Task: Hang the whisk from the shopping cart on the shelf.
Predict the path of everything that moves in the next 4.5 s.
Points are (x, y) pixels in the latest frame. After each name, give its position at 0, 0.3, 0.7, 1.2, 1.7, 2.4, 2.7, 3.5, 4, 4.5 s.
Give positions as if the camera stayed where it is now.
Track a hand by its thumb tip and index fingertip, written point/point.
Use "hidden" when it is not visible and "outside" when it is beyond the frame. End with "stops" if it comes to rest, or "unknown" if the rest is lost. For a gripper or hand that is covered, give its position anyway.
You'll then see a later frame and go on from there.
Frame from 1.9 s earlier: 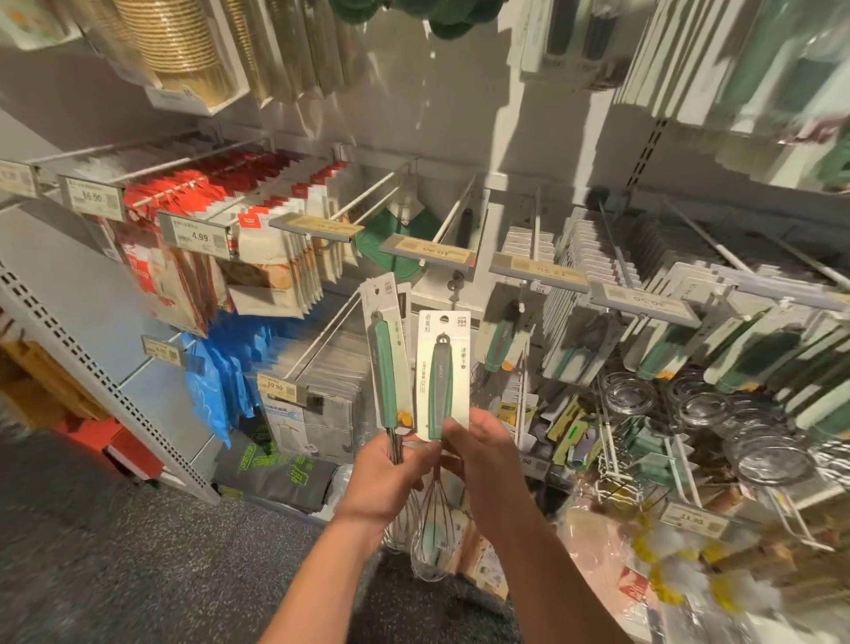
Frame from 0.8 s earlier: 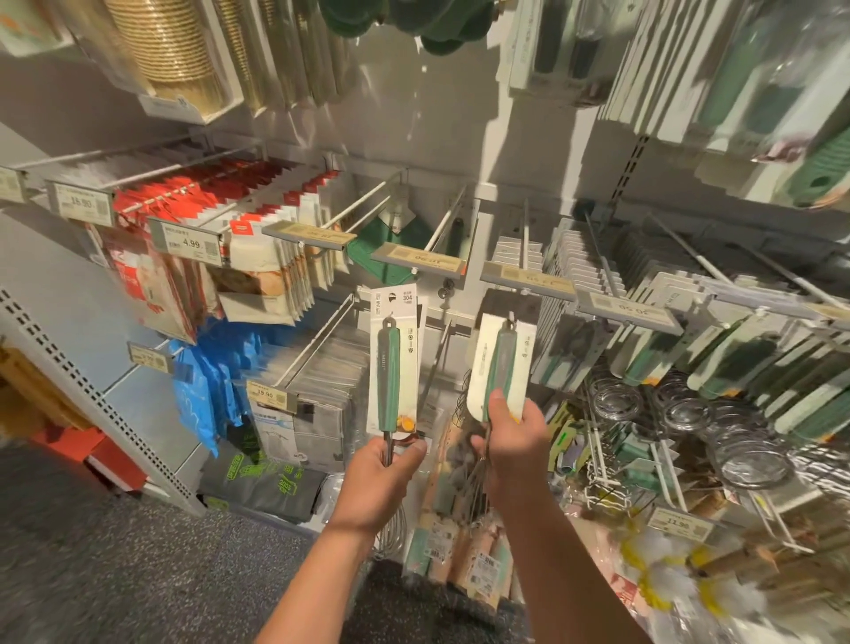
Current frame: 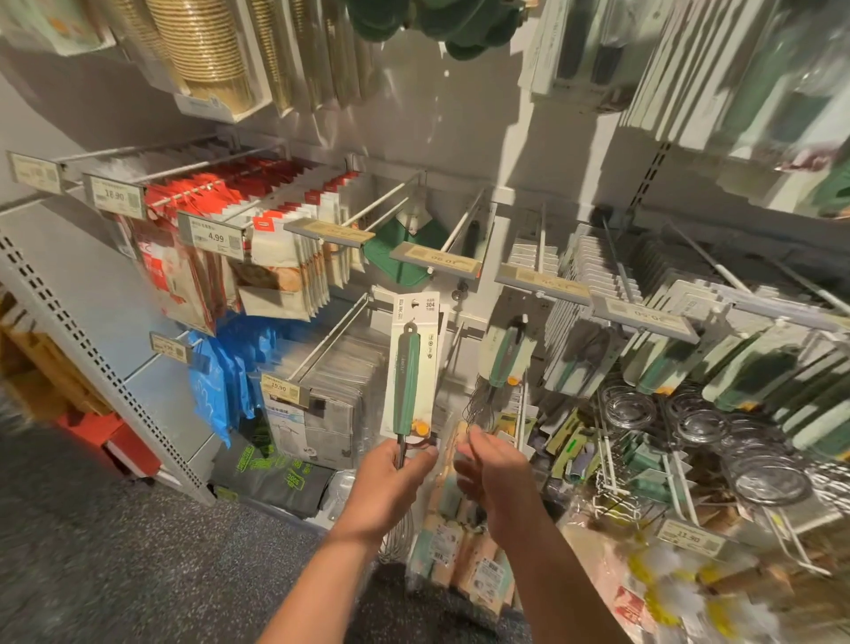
green-handled whisk on card: (404, 416) (415, 424) (450, 423) (483, 435) (499, 430) (496, 381) (499, 368) (510, 365) (510, 365) hidden
green-handled whisk on card: hidden hidden (427, 405) (416, 408) (420, 404) (426, 394) (424, 395) (430, 439) (458, 426) (501, 421)
left hand: (437, 448)/(418, 467) (448, 451)/(422, 472) (453, 454)/(442, 476) (409, 425)/(424, 449) (416, 424)/(431, 438) (415, 415)/(421, 448) (419, 417)/(427, 450) (423, 415)/(465, 465) (427, 415)/(474, 461) (437, 436)/(447, 442)
right hand: (469, 435)/(460, 443) (445, 408)/(443, 424) (442, 416)/(443, 404) (483, 409)/(489, 402) (503, 406)/(496, 407) (505, 350)/(511, 358) (504, 347)/(522, 358) (443, 395)/(434, 389) (459, 397)/(455, 406) (506, 390)/(509, 384)

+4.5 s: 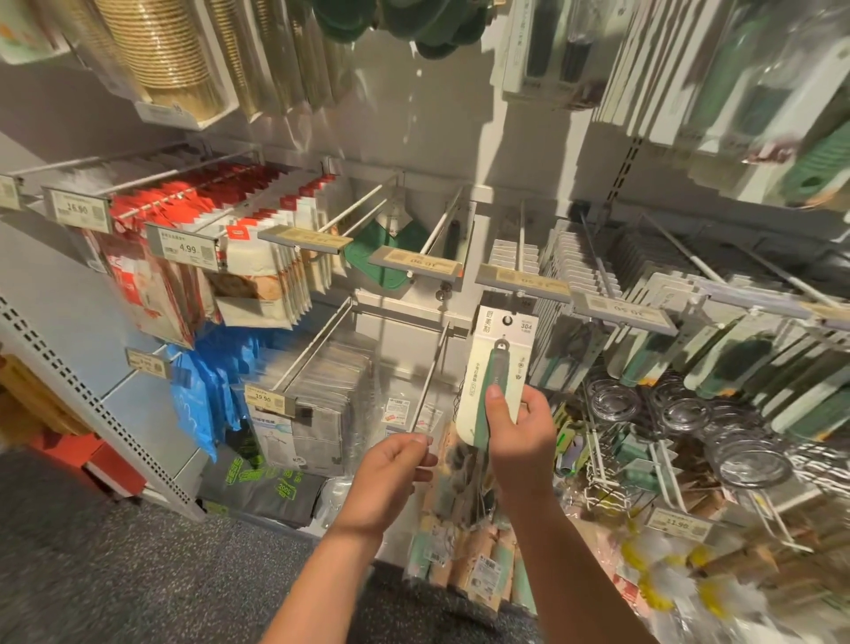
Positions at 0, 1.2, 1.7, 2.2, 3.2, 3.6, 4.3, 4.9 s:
green-handled whisk on card: (487, 422) (490, 367) stops
left hand: (424, 441)/(435, 447) (429, 434)/(436, 447) (565, 579)/(542, 609) outside outside outside outside outside
right hand: (492, 392)/(494, 385) (497, 407)/(490, 429) outside outside outside outside outside outside

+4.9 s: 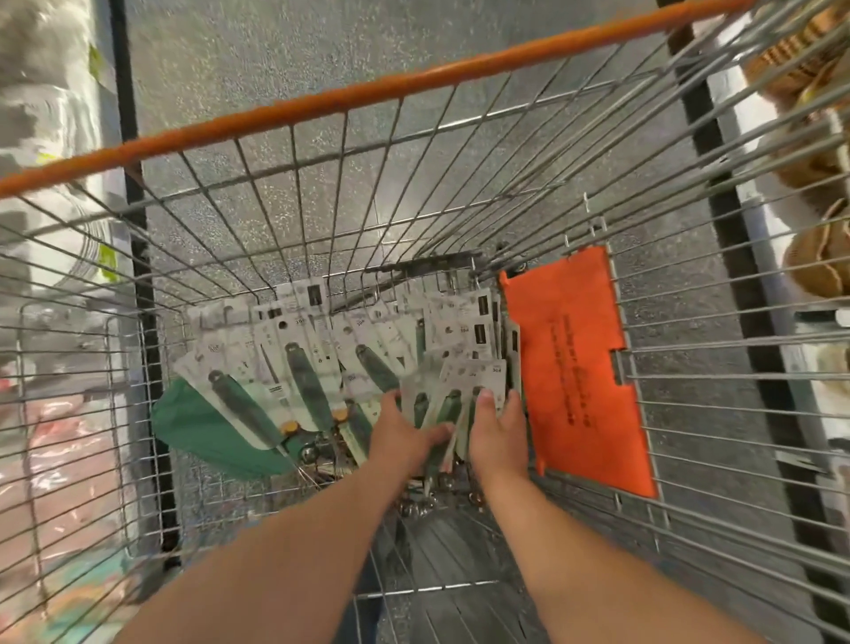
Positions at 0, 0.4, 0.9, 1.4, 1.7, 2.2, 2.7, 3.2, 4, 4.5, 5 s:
green-handled melon baller on card: (481, 398) (464, 421) (474, 438) (460, 440) (426, 435) (132, 592) hidden hidden hidden hidden hidden
green-handled melon baller on card: (444, 425) (436, 420) (438, 434) (409, 436) (355, 427) outside hidden hidden hidden hidden hidden
left hand: (456, 426)/(411, 397) (434, 419)/(422, 410) (452, 409)/(429, 407) (421, 407)/(416, 401) (391, 412)/(374, 400) (9, 564)/outside unknown
right hand: (488, 388)/(512, 383) (474, 389)/(471, 401) (482, 389)/(467, 403) (460, 375)/(447, 385) (426, 359)/(416, 375) outside/(102, 470) unknown

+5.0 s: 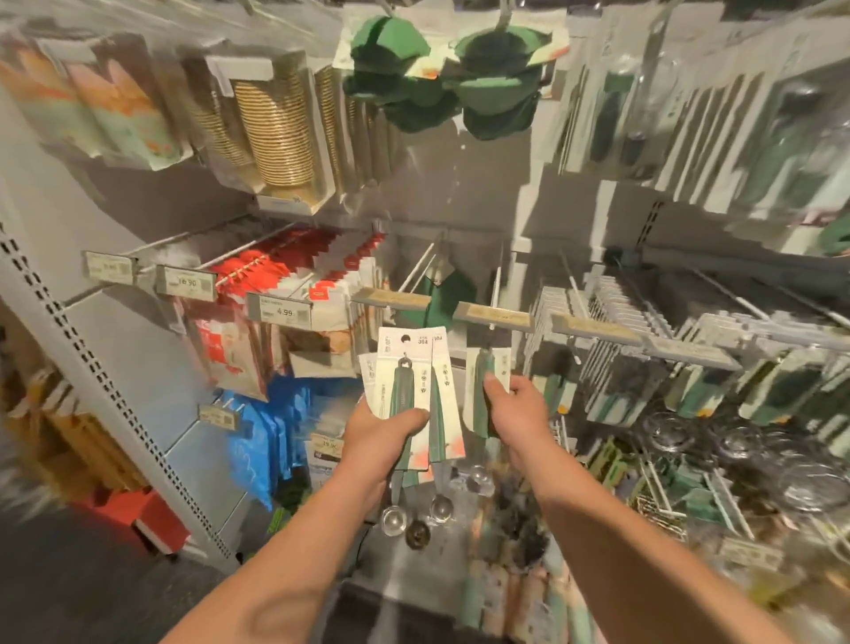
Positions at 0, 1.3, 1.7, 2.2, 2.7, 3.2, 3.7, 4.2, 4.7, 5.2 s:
green-handled melon baller on card: (401, 425) (480, 437) (480, 421) (480, 365) (480, 365) hidden hidden hidden hidden hidden
green-handled melon baller on card: (438, 425) (421, 430) (418, 425) (420, 431) (431, 437) (455, 431) (482, 417) (480, 378) (480, 378) hidden
green-handled melon baller on card: (410, 475) (429, 482) (425, 475) (420, 481) (426, 490) (420, 444) (424, 434) (419, 430) (441, 435) (472, 418)
left hand: (423, 418)/(412, 395) (447, 424)/(442, 402) (446, 415)/(436, 394) (432, 392)/(434, 394) (442, 392)/(445, 392) (427, 382)/(440, 388) (427, 385)/(426, 378) (416, 395)/(418, 382) (446, 401)/(440, 394) (461, 405)/(461, 398)
right hand: (489, 372)/(503, 373) (486, 392)/(492, 392) (493, 377)/(492, 378) (470, 387)/(466, 386) (445, 398)/(445, 403) (471, 402)/(468, 410) (504, 387)/(501, 392) (495, 381)/(514, 379) (456, 407)/(452, 424) (491, 391)/(480, 402)

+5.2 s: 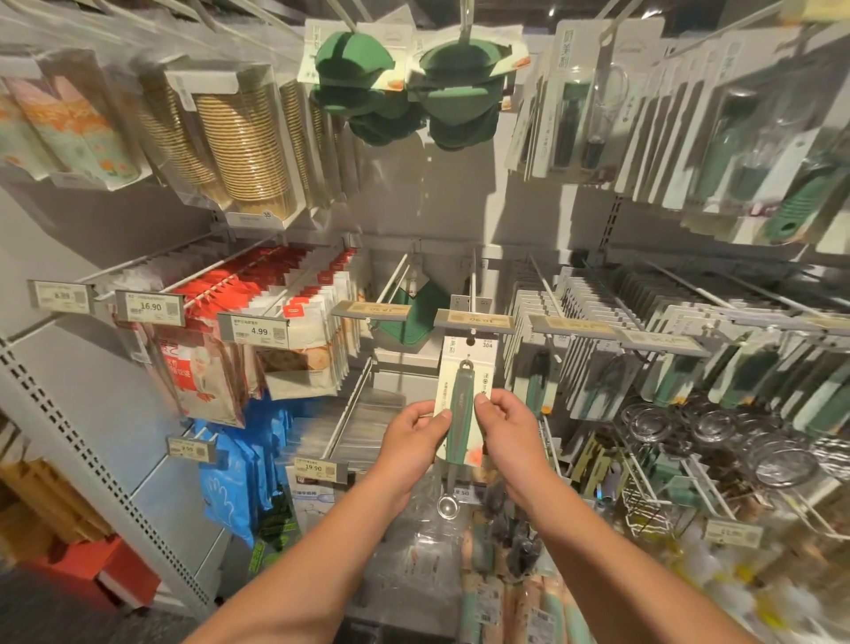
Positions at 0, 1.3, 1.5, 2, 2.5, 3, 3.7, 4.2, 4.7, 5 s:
green-handled melon baller on card: (460, 425) (468, 395) hidden hidden hidden hidden hidden hidden hidden hidden
left hand: (448, 412)/(447, 405) (619, 547)/(621, 558) outside outside outside outside outside outside outside outside
right hand: (477, 396)/(467, 408) (702, 606)/(696, 619) outside outside outside unknown

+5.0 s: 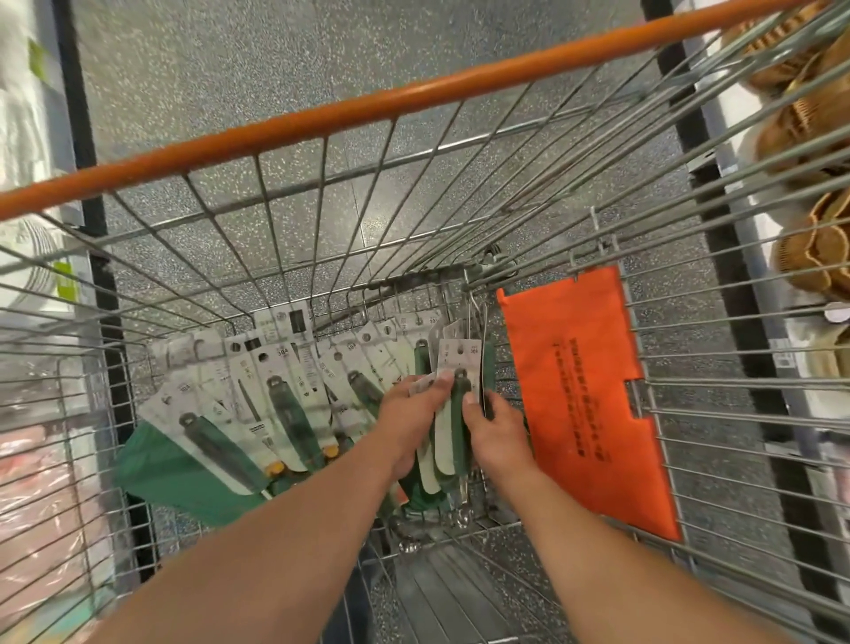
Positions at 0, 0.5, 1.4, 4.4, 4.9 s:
green-handled melon baller on card: (460, 422) (453, 415) (327, 479) hidden hidden
bunch of carded green melon ballers: (430, 449) (424, 449) (289, 531) hidden hidden
left hand: (459, 374)/(452, 386) (439, 389)/(452, 392) (316, 458)/(343, 435) unknown
right hand: (459, 386)/(468, 389) (450, 382)/(469, 376) (342, 423)/(362, 401) unknown

